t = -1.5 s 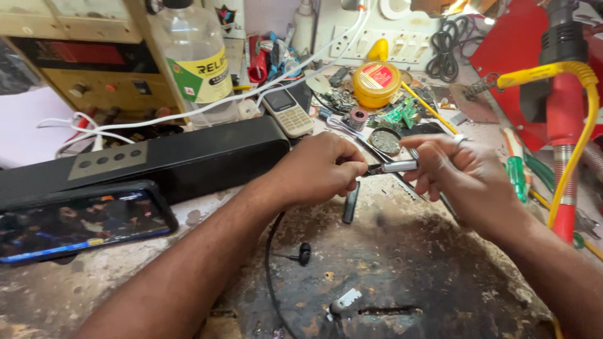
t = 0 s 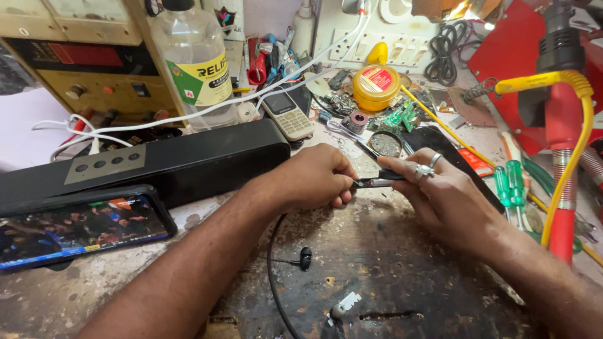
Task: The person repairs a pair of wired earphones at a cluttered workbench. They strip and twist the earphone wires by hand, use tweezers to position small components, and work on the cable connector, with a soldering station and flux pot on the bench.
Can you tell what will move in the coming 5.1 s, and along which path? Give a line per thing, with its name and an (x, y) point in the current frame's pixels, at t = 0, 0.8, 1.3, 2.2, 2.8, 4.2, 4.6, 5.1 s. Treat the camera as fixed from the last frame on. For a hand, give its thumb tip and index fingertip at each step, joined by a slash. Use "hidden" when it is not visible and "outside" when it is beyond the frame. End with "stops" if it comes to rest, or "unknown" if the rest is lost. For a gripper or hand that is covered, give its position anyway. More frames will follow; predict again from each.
black neckband earphones: (273, 235) (279, 236) (284, 236) (280, 234) (282, 235) (285, 237) stops
black plastic casing cover: (392, 175) (385, 191) (388, 189) (389, 191) (391, 186) hidden hidden (395, 206)
left hand: (348, 183)/(351, 188) (359, 192)/(359, 198) (360, 188)/(360, 199) (361, 183)/(359, 195) (356, 190)/(361, 196) (357, 183)/(358, 190) (358, 182)/(359, 188) (365, 182)/(365, 189)
right hand: (396, 187)/(381, 157) (373, 201)/(368, 179) (377, 195)/(370, 182) (375, 199)/(378, 187) (374, 194)/(383, 182) (392, 199)/(392, 198) (380, 225)/(375, 210) (381, 184)/(386, 156)

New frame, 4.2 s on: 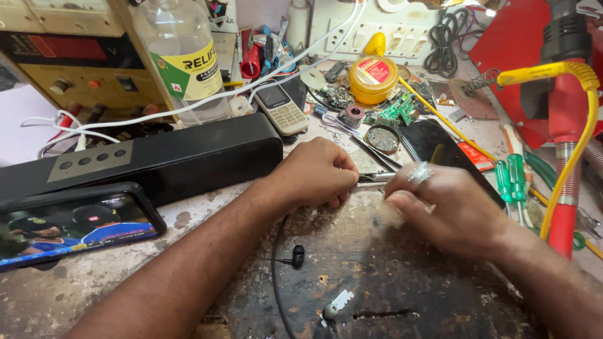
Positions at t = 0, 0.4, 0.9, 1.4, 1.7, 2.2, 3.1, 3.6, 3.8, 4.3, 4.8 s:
left hand: (352, 180)/(353, 187) (353, 179)/(355, 185) (360, 179)/(360, 186) (364, 178)/(365, 185) (366, 182)/(367, 188) (365, 179)/(369, 183) (361, 175)/(365, 182) (364, 175)/(364, 184) (363, 176)/(363, 186) (363, 176)/(364, 186) (363, 178)/(360, 191)
right hand: (387, 197)/(388, 195) (374, 224)/(370, 208) (376, 181)/(382, 152) (376, 179)/(374, 169) (378, 179)/(376, 172) (381, 180)/(379, 172) (380, 179)/(374, 172) (385, 177)/(373, 171) (380, 183)/(372, 174) stops

